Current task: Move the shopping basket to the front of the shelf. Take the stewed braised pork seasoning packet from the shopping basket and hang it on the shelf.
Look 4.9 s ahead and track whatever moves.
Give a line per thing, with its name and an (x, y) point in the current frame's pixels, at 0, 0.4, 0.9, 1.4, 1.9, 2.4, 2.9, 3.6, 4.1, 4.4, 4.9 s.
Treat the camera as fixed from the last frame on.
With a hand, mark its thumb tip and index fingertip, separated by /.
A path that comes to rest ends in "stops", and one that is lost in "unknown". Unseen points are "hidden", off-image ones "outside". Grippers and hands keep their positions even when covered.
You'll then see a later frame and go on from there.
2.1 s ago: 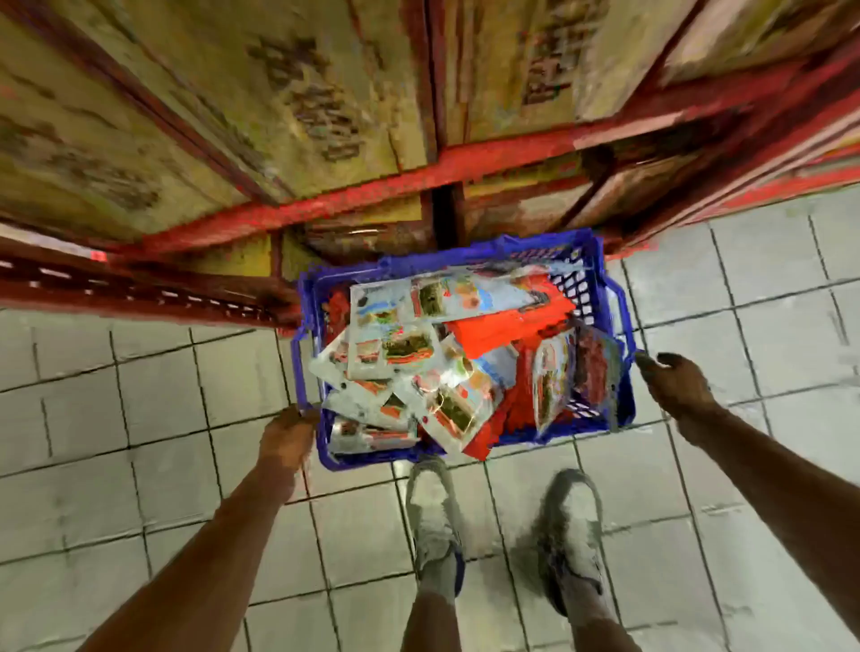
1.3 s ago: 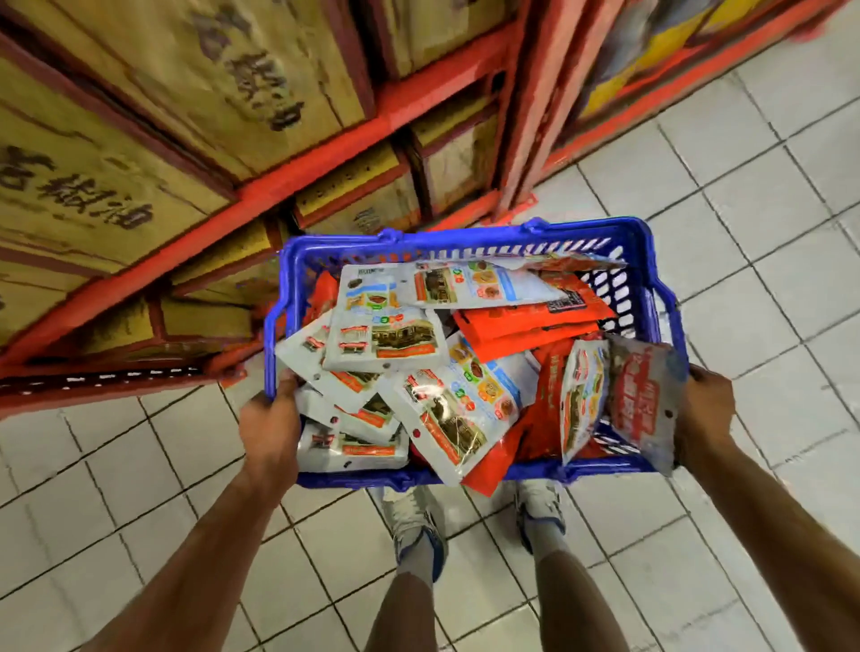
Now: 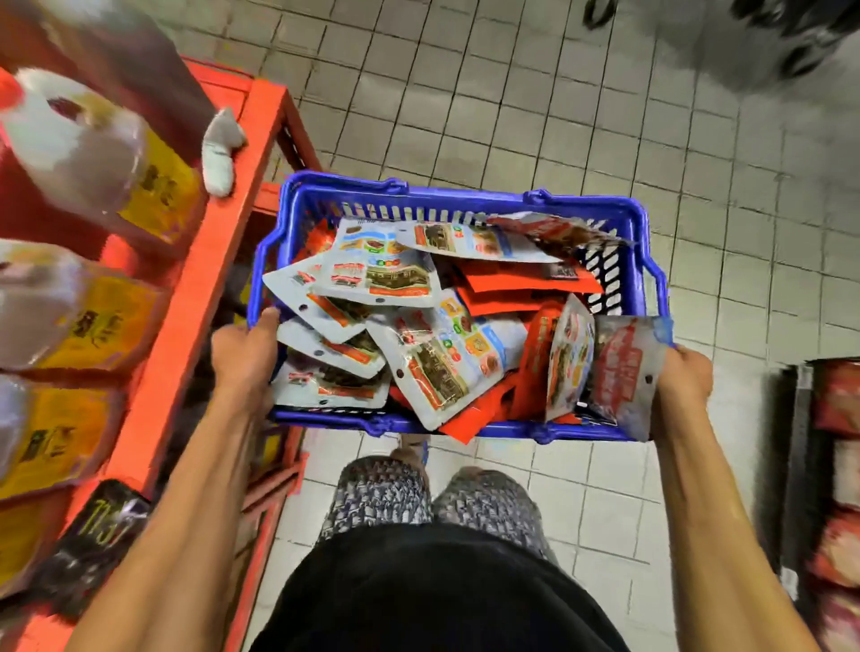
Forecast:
blue shopping basket: (460, 309) (459, 96) outside outside outside outside outside outside outside stops
white braised pork seasoning packet: (626, 375) (593, 109) outside outside outside outside outside outside outside outside outside
white braised pork seasoning packet: (570, 358) (570, 358) (570, 358) (570, 358) (570, 358) (570, 358) (570, 358) (570, 358) (570, 358) (570, 358) outside
left hand: (273, 296)/(278, 327) (290, 55)/(289, 91) outside outside outside outside outside outside outside outside outside

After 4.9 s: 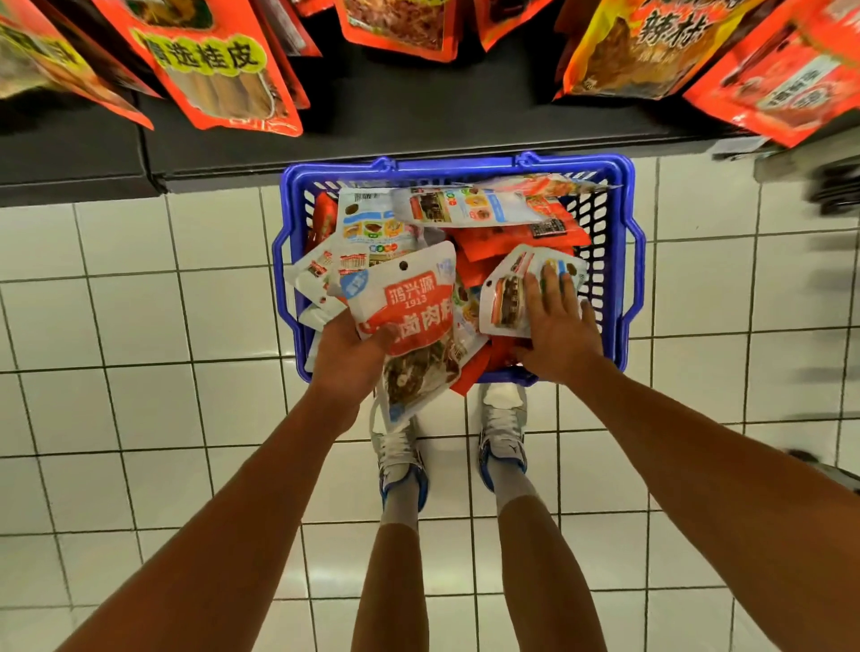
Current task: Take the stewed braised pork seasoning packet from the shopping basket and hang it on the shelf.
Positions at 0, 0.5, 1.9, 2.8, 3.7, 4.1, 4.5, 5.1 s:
white braised pork seasoning packet: (410, 332) (399, 293) hidden hidden hidden hidden hidden hidden
white braised pork seasoning packet: (529, 289) (555, 279) hidden hidden hidden hidden hidden hidden
left hand: (400, 321)/(389, 295) (363, 260)/(354, 245) unknown
right hand: (512, 351)/(530, 274) (558, 261)/(557, 231) unknown

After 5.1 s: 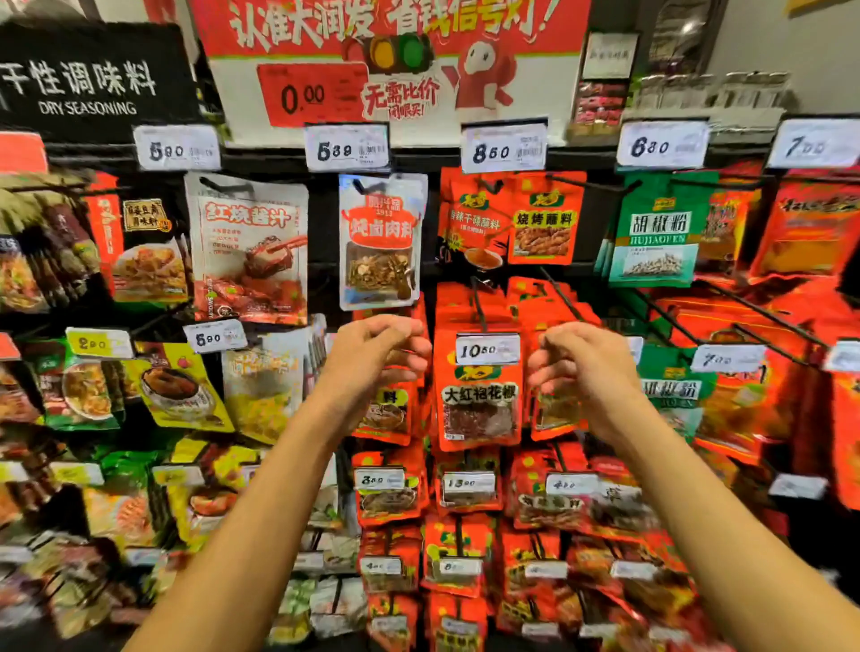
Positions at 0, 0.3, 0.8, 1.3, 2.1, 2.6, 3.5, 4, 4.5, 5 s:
white braised pork seasoning packet: hidden hidden hidden outside outside outside outside outside (515, 644) (465, 489)
white braised pork seasoning packet: hidden hidden outside outside outside outside outside outside outside (550, 515)
left hand: (416, 337)/(430, 344) (523, 514)/(540, 522) outside outside outside outside outside outside outside/(529, 648) (495, 514)/(477, 496)
right hand: (550, 352)/(547, 360) (643, 536)/(645, 548) outside outside outside outside outside outside outside (559, 485)/(561, 473)

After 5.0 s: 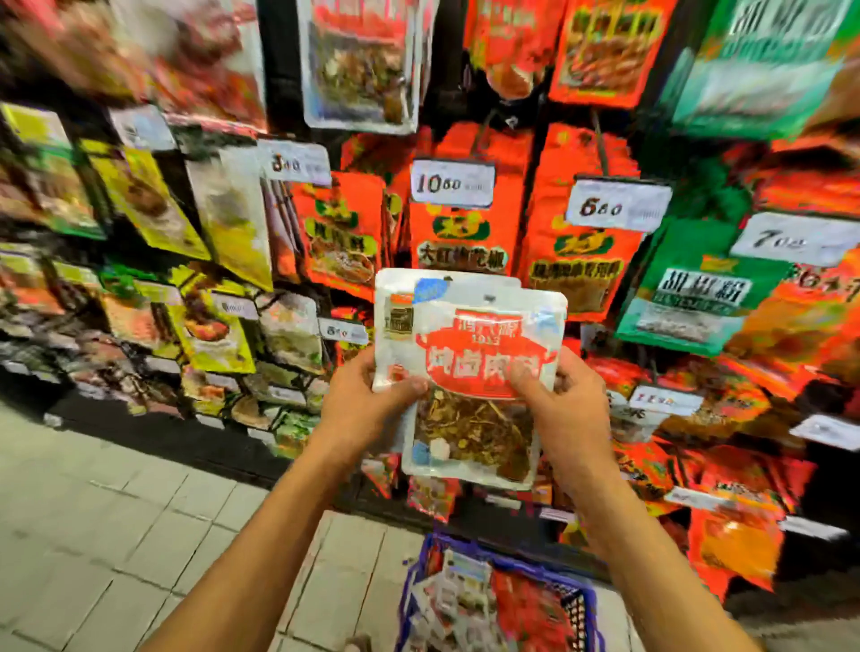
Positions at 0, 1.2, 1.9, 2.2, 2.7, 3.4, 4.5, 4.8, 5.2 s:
white braised pork seasoning packet: (395, 343) (166, 60) (223, 96) (223, 108) (266, 39) (287, 39) (318, 6) outside outside
white braised pork seasoning packet: (481, 387) (315, 32) outside outside hidden hidden hidden hidden hidden
left hand: (420, 374)/(411, 354) (142, 50)/(148, 48) (228, 54)/(279, 77) (273, 100)/(324, 121) outside/(243, 6) outside/(249, 3) outside (341, 139)/(356, 143) (448, 427)/(464, 431)
right hand: (502, 359)/(506, 345) outside outside outside/(275, 6) outside outside (424, 17)/(408, 24) (526, 174)/(510, 185) (556, 449)/(547, 455)

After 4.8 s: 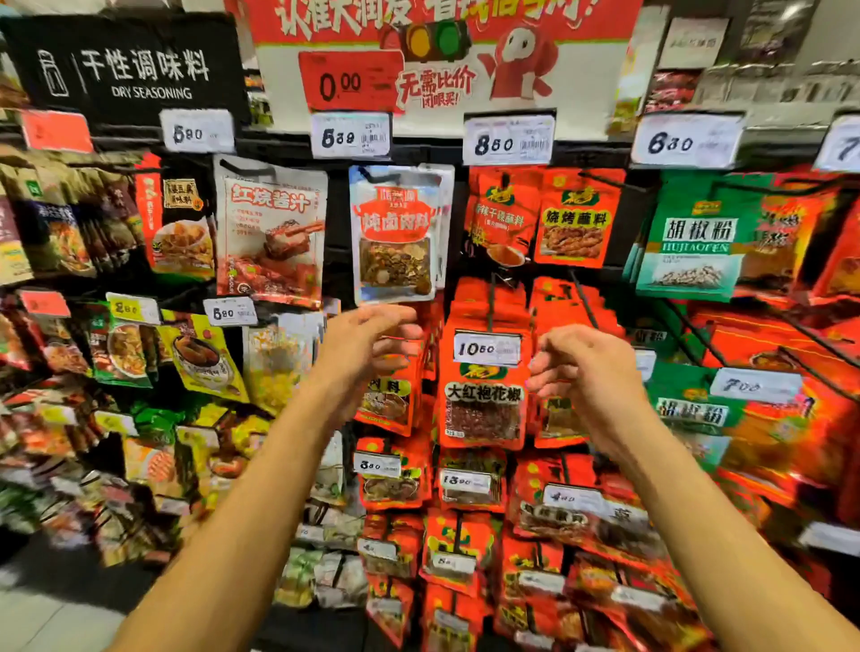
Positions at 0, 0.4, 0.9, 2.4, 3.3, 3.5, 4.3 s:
white braised pork seasoning packet: hidden outside outside outside outside outside (318, 363)
white braised pork seasoning packet: hidden outside outside outside outside outside (450, 358)
left hand: (409, 328)/(420, 330) (490, 564)/(506, 567) outside outside outside (477, 651)/outside (291, 353)/(299, 347)
right hand: (550, 350)/(541, 360) (595, 580)/(589, 588) outside outside outside (575, 640)/(569, 635) (482, 304)/(466, 305)

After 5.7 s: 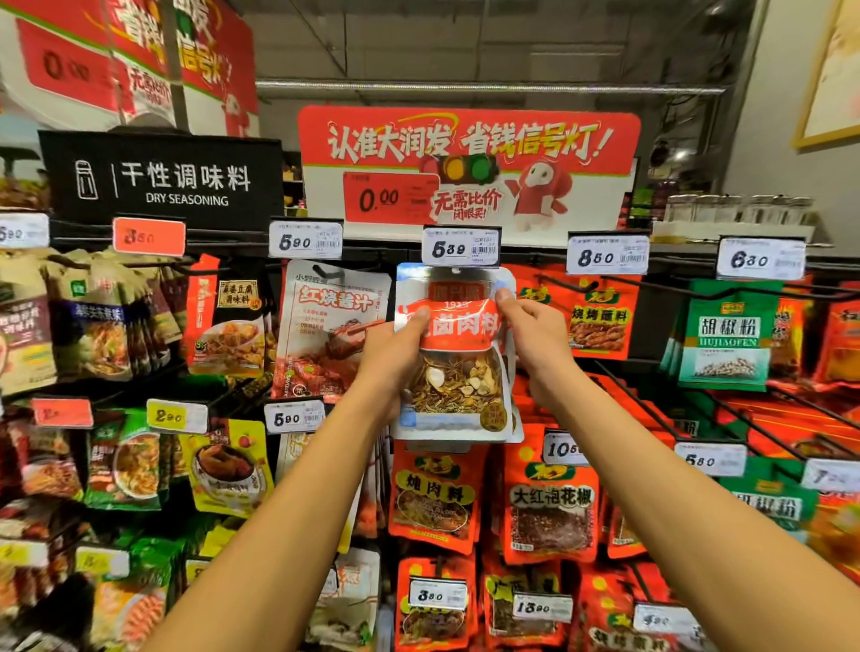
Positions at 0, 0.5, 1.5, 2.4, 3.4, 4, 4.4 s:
left hand: (424, 307)/(433, 326) (427, 317)/(437, 333) (428, 330)/(411, 332) outside outside outside outside
right hand: (498, 289)/(490, 324) (500, 297)/(492, 328) (512, 335)/(509, 342) outside outside outside outside

